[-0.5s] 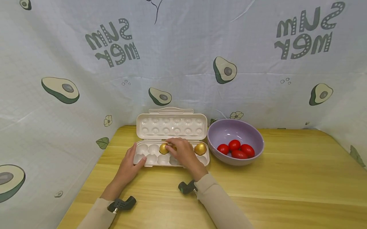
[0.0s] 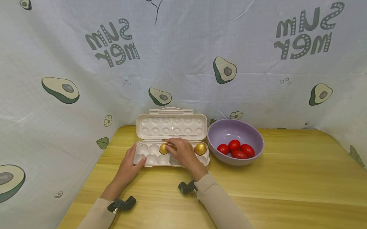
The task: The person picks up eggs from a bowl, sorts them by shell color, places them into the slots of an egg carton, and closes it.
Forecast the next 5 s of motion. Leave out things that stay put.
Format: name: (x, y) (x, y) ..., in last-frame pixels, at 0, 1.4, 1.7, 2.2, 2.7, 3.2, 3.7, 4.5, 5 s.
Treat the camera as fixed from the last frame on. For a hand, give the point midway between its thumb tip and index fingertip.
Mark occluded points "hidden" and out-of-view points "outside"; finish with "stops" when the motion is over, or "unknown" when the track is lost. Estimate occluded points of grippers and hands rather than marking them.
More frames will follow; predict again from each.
right hand: (171, 145) (192, 135) (202, 135) (215, 136) (224, 136) (231, 137) (230, 144) (227, 149) (226, 150)

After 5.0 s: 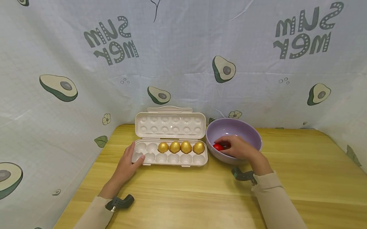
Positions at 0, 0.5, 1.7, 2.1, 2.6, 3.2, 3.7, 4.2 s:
red egg: (218, 147) (218, 147) (218, 144) (218, 142) (218, 139) (216, 137) (212, 140) (208, 141)
right hand: (224, 149) (224, 149) (223, 146) (224, 143) (224, 139) (223, 137) (218, 140) (214, 142)

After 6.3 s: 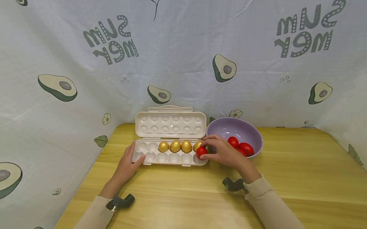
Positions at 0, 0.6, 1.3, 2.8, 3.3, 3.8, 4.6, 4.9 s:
right hand: (208, 154) (208, 155) (209, 155) (227, 137) (234, 134) (237, 134) (238, 137) (238, 139)

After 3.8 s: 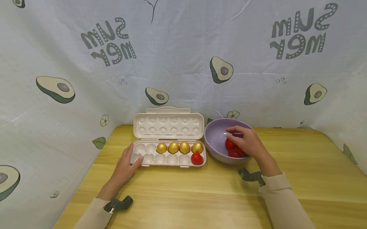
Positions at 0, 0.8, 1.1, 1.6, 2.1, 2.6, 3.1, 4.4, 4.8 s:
right hand: (234, 135) (236, 138) (235, 139) (234, 142) (232, 144) stops

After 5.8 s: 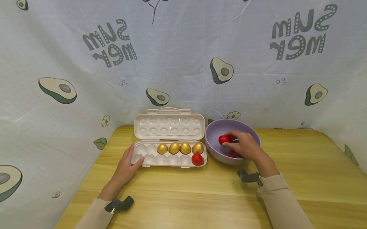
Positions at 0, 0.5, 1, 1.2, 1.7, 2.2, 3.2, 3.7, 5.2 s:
red egg: (224, 140) (222, 139) (220, 137) (219, 137) (215, 136) (210, 136) (197, 138) (193, 140) (189, 149)
right hand: (231, 143) (229, 141) (228, 138) (226, 137) (221, 136) (215, 137) (202, 137) (198, 140) (194, 150)

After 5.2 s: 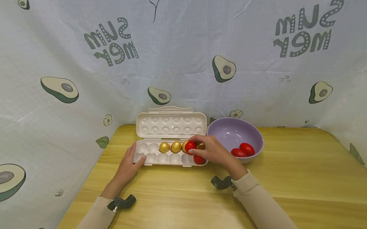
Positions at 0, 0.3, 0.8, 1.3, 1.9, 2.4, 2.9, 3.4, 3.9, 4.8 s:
red egg: (190, 148) (190, 149) (189, 151) (189, 152) (189, 153) (188, 155) (188, 156) stops
right hand: (195, 149) (195, 150) (195, 152) (195, 153) (194, 155) (194, 156) (194, 157) (194, 157) (194, 158) (195, 154)

